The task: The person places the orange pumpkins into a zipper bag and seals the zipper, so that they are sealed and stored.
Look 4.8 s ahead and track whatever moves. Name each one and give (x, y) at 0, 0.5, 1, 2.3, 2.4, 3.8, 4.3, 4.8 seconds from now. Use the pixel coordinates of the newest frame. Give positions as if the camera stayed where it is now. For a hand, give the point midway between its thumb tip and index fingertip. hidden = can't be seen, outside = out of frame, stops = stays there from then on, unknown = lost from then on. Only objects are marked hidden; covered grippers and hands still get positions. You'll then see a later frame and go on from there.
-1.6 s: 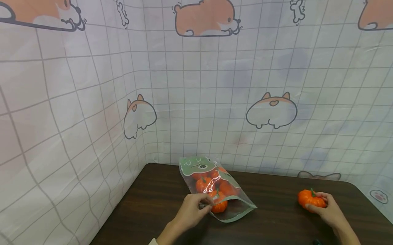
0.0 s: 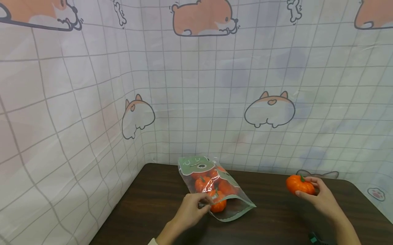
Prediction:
small orange pumpkin: (300, 186) (294, 183) (287, 181) (263, 185) (260, 186) (242, 215) (233, 217) (236, 214)
right hand: (296, 182) (290, 179) (285, 177) (261, 183) (259, 183) (240, 211) (231, 211) (232, 210)

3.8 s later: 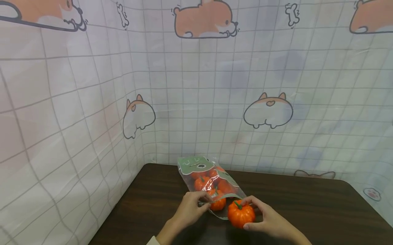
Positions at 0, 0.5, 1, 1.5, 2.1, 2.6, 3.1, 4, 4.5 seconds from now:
small orange pumpkin: (241, 214) (232, 215) (235, 213) (237, 212) (236, 209) (235, 206) (234, 203) (233, 198) (232, 195)
right hand: (240, 209) (230, 210) (231, 208) (234, 208) (238, 208) (238, 210) (237, 211) (233, 208) (232, 205)

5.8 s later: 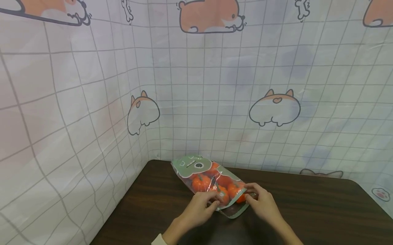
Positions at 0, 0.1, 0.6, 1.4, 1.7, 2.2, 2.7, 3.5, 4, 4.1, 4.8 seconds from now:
small orange pumpkin: (238, 192) (238, 192) (243, 187) (245, 187) (246, 185) stops
left hand: (220, 199) (220, 199) (220, 203) (224, 203) (228, 201) (233, 197) (233, 197) (237, 201) stops
right hand: (242, 188) (243, 187) (250, 182) (252, 187) (251, 192) (247, 201) (244, 205) (246, 203) stops

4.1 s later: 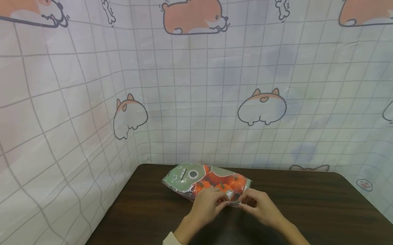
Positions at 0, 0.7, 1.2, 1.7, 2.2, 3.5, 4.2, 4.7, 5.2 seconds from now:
small orange pumpkin: (237, 183) (237, 183) (238, 185) (239, 186) (240, 188) (242, 191) stops
left hand: (227, 199) (226, 199) (225, 196) (223, 195) (221, 193) (217, 189) (214, 187) (213, 185) (212, 184)
right hand: (237, 201) (237, 202) (238, 202) (239, 202) (241, 202) (244, 201) (246, 201) stops

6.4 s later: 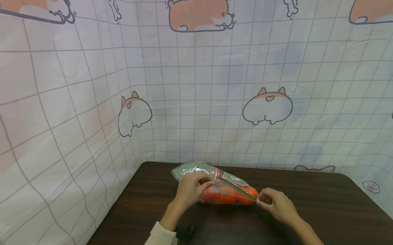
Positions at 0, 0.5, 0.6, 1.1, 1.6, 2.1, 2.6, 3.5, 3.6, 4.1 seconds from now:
left hand: (213, 180) (211, 179) (211, 178) (209, 177) (208, 176) (206, 175) (205, 175) (219, 188) (221, 190) unknown
right hand: (254, 199) (255, 198) (256, 198) (257, 198) (258, 197) (261, 196) stops

